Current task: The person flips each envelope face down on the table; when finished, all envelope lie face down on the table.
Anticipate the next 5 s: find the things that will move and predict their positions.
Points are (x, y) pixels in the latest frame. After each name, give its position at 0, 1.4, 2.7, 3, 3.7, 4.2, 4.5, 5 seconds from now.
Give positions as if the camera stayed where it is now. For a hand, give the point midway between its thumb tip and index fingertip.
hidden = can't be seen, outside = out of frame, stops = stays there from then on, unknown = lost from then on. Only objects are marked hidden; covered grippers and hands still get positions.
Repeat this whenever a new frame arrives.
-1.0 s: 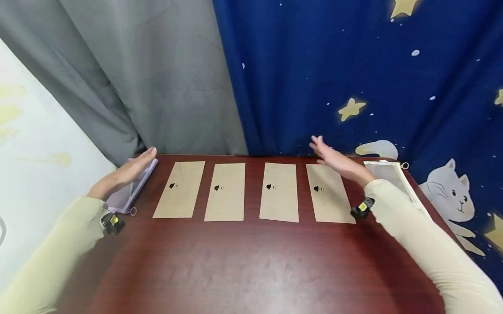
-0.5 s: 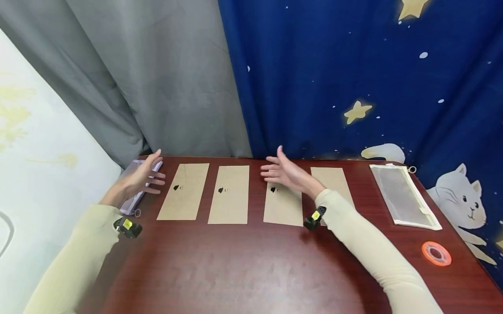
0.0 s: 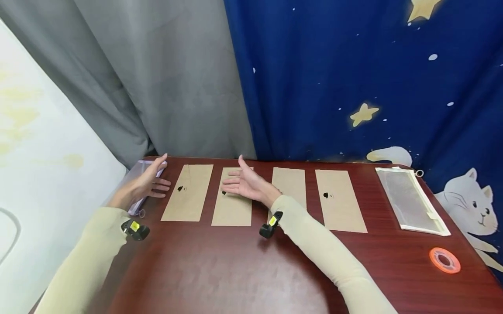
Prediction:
brown paper envelope: (188, 193) (189, 185) (184, 180) (186, 176) (191, 170) (190, 171) (190, 171) (190, 178)
left hand: (160, 159) (171, 175) (169, 164) (169, 161) (175, 160) (180, 175) (174, 174) (172, 175)
right hand: (229, 165) (202, 179) (180, 176) (169, 176) (181, 174) (185, 172) (191, 168) (199, 173)

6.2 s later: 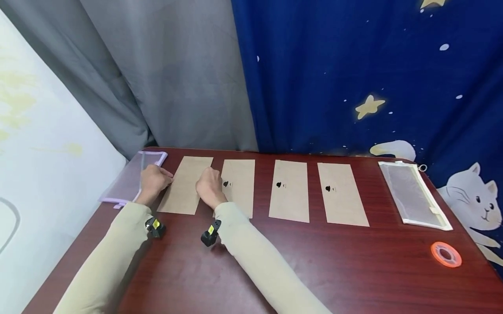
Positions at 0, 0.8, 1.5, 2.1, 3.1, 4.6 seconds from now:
brown paper envelope: (237, 188) (237, 188) (236, 189) (235, 184) (238, 176) (235, 160)
left hand: (165, 178) (208, 174) (213, 174) (213, 174) (216, 163) (221, 170)
right hand: (197, 184) (239, 172) (250, 178) (246, 179) (247, 176) (227, 167)

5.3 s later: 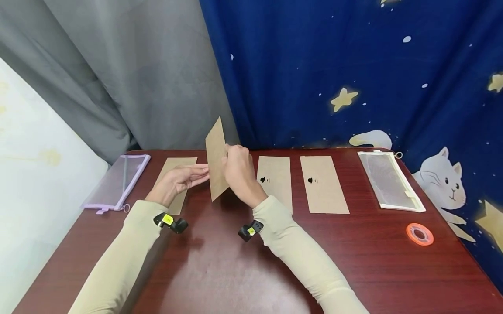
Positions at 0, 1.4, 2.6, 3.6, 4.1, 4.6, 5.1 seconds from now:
brown paper envelope: (217, 160) (219, 185) stops
brown paper envelope: (274, 184) (274, 184) (274, 184) (273, 181) (269, 176) (271, 173) (266, 163)
left hand: (202, 169) (199, 181) (231, 173) (249, 172) (246, 168) (248, 164) (246, 157)
right hand: (220, 156) (238, 178) (262, 169) (285, 176) (283, 172) (283, 172) (251, 173)

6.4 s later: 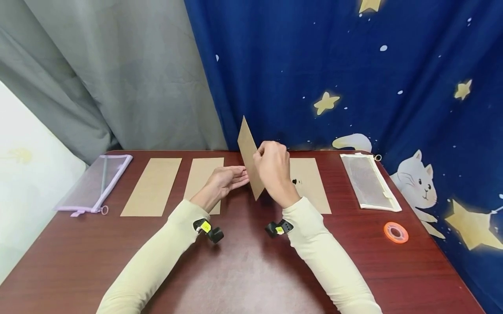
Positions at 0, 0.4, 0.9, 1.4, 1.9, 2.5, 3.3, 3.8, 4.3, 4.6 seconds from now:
brown paper envelope: (251, 159) (254, 157) (257, 169) (256, 182) stops
left hand: (240, 169) (234, 166) (235, 170) (234, 180) (234, 182) (235, 178) (273, 171) (277, 171) stops
right hand: (253, 155) (261, 150) (269, 164) (267, 178) (266, 179) (270, 171) (329, 178) (321, 177) (318, 177) (318, 173)

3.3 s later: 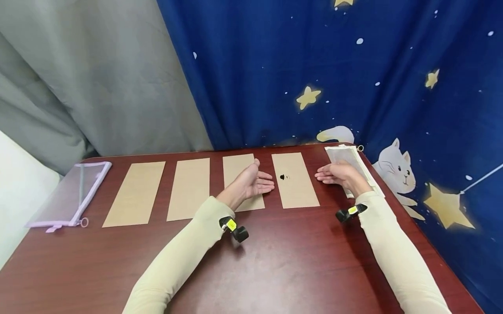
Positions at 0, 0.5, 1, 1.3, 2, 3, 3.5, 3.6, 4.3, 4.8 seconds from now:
brown paper envelope: (295, 180) (295, 180) (296, 176) (294, 172) (290, 171) (282, 164) (280, 156) (281, 156) (288, 154) (290, 167)
left hand: (260, 168) (264, 169) (266, 170) (267, 170) (267, 167) (264, 158) (265, 162) (268, 162) (266, 161) (269, 168)
right hand: (316, 172) (308, 171) (305, 171) (304, 167) (301, 167) (274, 170) (280, 158) (281, 155) (300, 148) (302, 166)

